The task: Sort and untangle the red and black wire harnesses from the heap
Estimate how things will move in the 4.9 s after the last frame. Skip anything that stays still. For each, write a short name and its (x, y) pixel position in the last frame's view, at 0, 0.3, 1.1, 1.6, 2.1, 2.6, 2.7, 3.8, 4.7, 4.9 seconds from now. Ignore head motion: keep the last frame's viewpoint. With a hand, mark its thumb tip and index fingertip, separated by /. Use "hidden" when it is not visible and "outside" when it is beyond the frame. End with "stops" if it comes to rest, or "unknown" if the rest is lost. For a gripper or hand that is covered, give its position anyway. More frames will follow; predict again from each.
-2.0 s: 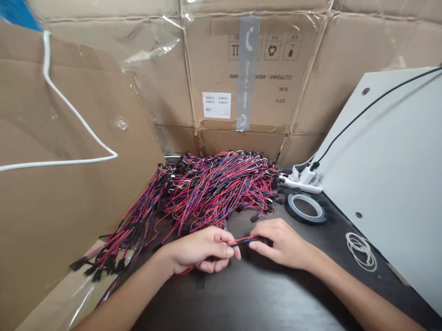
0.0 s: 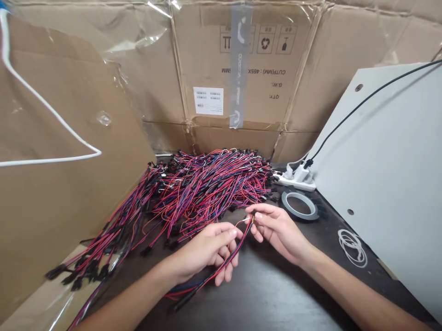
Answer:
red and black wire harness: (217, 271) (204, 285) (196, 286) (196, 286) (196, 286) (198, 288) (198, 289) (208, 291) (208, 274) (210, 272)
left hand: (241, 234)/(244, 241) (245, 236)/(245, 247) (240, 237)/(240, 244) (242, 242)/(237, 244) (239, 236)/(236, 244) (240, 239)/(233, 247) (240, 242)/(233, 249) (244, 261)/(234, 254) (243, 245)/(226, 240) (244, 244)/(226, 239)
right hand: (254, 215)/(247, 210) (245, 234)/(239, 230) (244, 237)/(240, 230) (243, 236)/(239, 230) (243, 238)/(239, 231) (242, 240)/(238, 232) (242, 242)/(238, 234) (244, 243)/(235, 237) (236, 250)/(231, 226) (228, 273)/(233, 270)

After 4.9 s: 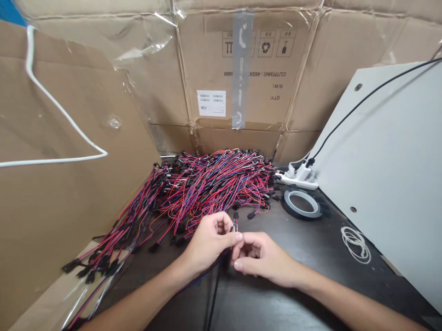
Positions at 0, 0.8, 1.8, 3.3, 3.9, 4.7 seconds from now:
red and black wire harness: (216, 265) (219, 267) (222, 271) (226, 276) (231, 270) (241, 270)
left hand: (248, 238)/(230, 234) (249, 238)/(232, 232) (250, 237)/(239, 237) (246, 233)/(240, 234) (228, 212)/(224, 212) (230, 217)/(228, 206)
right hand: (233, 266)/(237, 263) (235, 246)/(240, 240) (239, 248)/(243, 245) (259, 222)/(266, 226) (256, 221)/(262, 225) (242, 241)/(242, 240)

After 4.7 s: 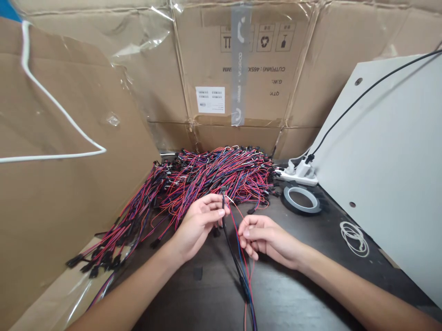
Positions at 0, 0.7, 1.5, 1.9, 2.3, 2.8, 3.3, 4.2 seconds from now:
red and black wire harness: (240, 263) (246, 264) (258, 266) (265, 256) (265, 259) (267, 256) (265, 256) (270, 257)
left hand: (230, 212)/(228, 201) (231, 214)/(226, 199) (237, 217)/(230, 213) (237, 220)/(235, 207) (238, 234)/(242, 220) (240, 216)/(235, 218) (238, 215)/(234, 219) (236, 224)/(237, 214)
right hand: (241, 236)/(242, 235) (238, 241)/(233, 222) (238, 256)/(239, 255) (236, 246)/(242, 255) (245, 240)/(251, 274) (243, 245)/(243, 255) (245, 216)/(238, 241) (241, 231)/(245, 236)

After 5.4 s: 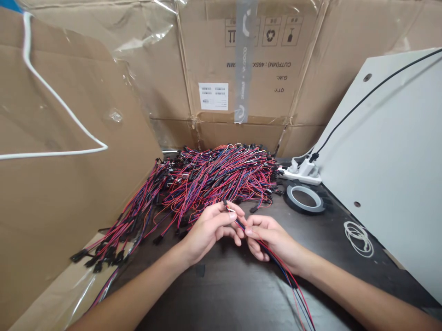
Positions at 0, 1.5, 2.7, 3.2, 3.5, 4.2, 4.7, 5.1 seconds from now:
left hand: (240, 216)/(243, 214) (243, 216)/(244, 223) (239, 210)/(239, 215) (234, 205)/(231, 209) (227, 199)/(225, 201) (228, 205)/(231, 201) (231, 211)/(231, 204) (234, 212)/(234, 206)
right hand: (244, 230)/(245, 236) (241, 232)/(245, 240) (239, 235)/(249, 244) (238, 240)/(250, 247) (238, 236)/(245, 245) (242, 229)/(246, 241) (245, 223)/(244, 235) (243, 227)/(242, 223)

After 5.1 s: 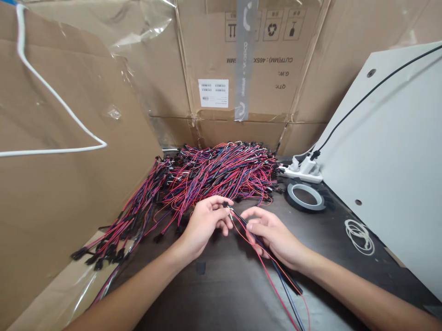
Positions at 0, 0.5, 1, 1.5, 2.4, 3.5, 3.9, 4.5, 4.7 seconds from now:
red and black wire harness: (269, 259) (266, 267) (266, 266) (266, 266) (263, 270) (264, 273) (263, 272) (264, 274) (264, 275)
left hand: (235, 210)/(234, 204) (235, 211)/(235, 206) (235, 212)/(235, 206) (236, 212)/(236, 207) (235, 223)/(235, 212) (227, 227)/(235, 218) (228, 226)/(236, 218) (231, 228)/(240, 224) (231, 232)/(241, 227)
right hand: (244, 225)/(243, 221) (238, 247)/(241, 242) (241, 237)/(240, 242) (240, 231)/(240, 242) (240, 247)/(241, 251) (241, 247)/(234, 249) (242, 243)/(231, 239) stops

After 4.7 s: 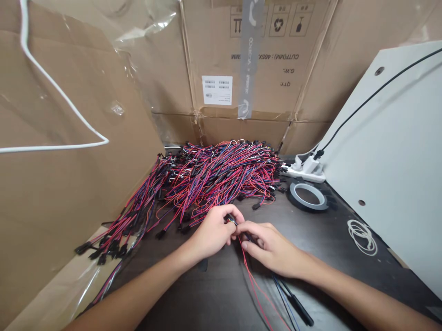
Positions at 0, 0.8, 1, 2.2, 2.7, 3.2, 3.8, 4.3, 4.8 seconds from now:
red and black wire harness: (267, 273) (266, 275) (266, 274) (269, 266) (268, 268) (261, 272) (247, 242) (247, 239) (247, 231)
left hand: (233, 229)/(243, 224) (234, 227)/(243, 224) (239, 225)/(243, 224) (253, 220)/(244, 221) (256, 228)/(253, 225) (256, 227)/(243, 229) (224, 187)/(210, 193) (220, 183)/(214, 191) (234, 195)/(226, 198)
right hand: (244, 243)/(234, 240) (244, 243)/(234, 244) (245, 244)/(234, 244) (244, 234)/(249, 228) (249, 235)/(251, 236) (245, 247)/(246, 244) (242, 234)/(242, 246) (244, 232)/(241, 246) (245, 226)/(239, 236)

